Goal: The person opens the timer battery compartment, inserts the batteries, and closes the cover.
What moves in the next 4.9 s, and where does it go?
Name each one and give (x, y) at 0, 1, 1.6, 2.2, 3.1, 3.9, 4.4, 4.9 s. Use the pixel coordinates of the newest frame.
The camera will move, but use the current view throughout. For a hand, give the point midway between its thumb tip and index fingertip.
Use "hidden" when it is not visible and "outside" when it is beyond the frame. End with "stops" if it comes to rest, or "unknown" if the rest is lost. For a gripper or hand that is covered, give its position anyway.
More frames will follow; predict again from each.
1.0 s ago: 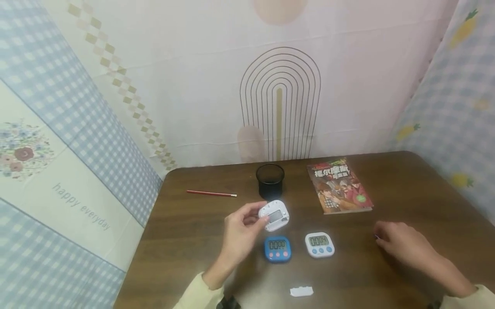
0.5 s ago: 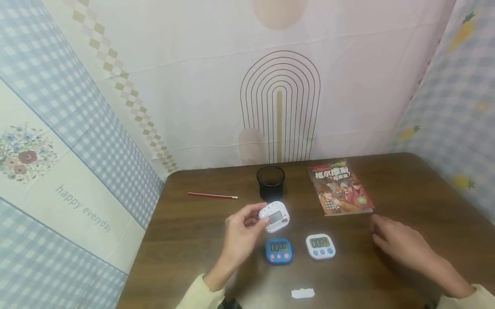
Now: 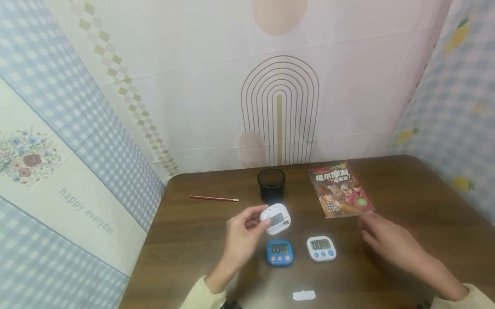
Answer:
white digital timer: (275, 219) (277, 220) (278, 222) (280, 222) (280, 224) (281, 224) (283, 226) (285, 225)
small dark battery: hidden hidden hidden (318, 223) hidden hidden (290, 233) (290, 233)
left hand: (271, 214) (272, 215) (272, 216) (274, 217) (278, 220) stops
right hand: (362, 232) (338, 226) (326, 226) (315, 226) (292, 235) (283, 241) (286, 234) (284, 224)

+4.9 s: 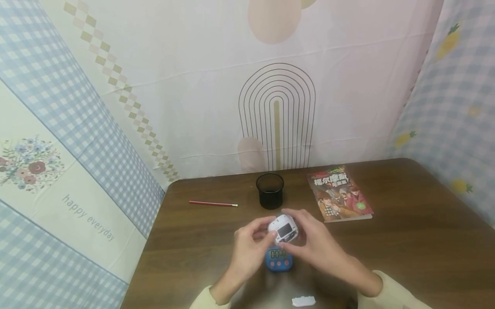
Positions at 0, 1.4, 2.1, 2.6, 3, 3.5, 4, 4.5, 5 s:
white plastic battery cover: (303, 301) (303, 301) (303, 301) (303, 301) (297, 301) (298, 301) (298, 301) (292, 292) (285, 278)
right hand: (283, 228) (285, 230) (296, 266) (302, 294) (305, 298) (307, 299) (307, 299) (297, 294) (287, 279)

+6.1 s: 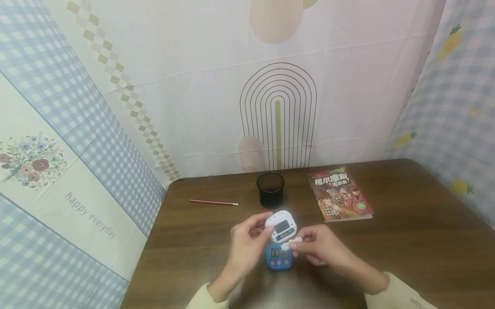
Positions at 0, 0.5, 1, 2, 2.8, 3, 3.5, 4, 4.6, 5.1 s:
white digital timer: (282, 227) (285, 230) (287, 231) (286, 232) (271, 237) (270, 238) (257, 242) (242, 253) (241, 257) (242, 257)
left hand: (274, 221) (278, 224) (282, 226) (280, 227) (257, 237) (259, 240) (259, 244) (243, 254) (241, 259) (241, 260)
right hand: (293, 248) (297, 241) (293, 237) (289, 234) (269, 240) (267, 240) (256, 245) (246, 256) (248, 260) (249, 262)

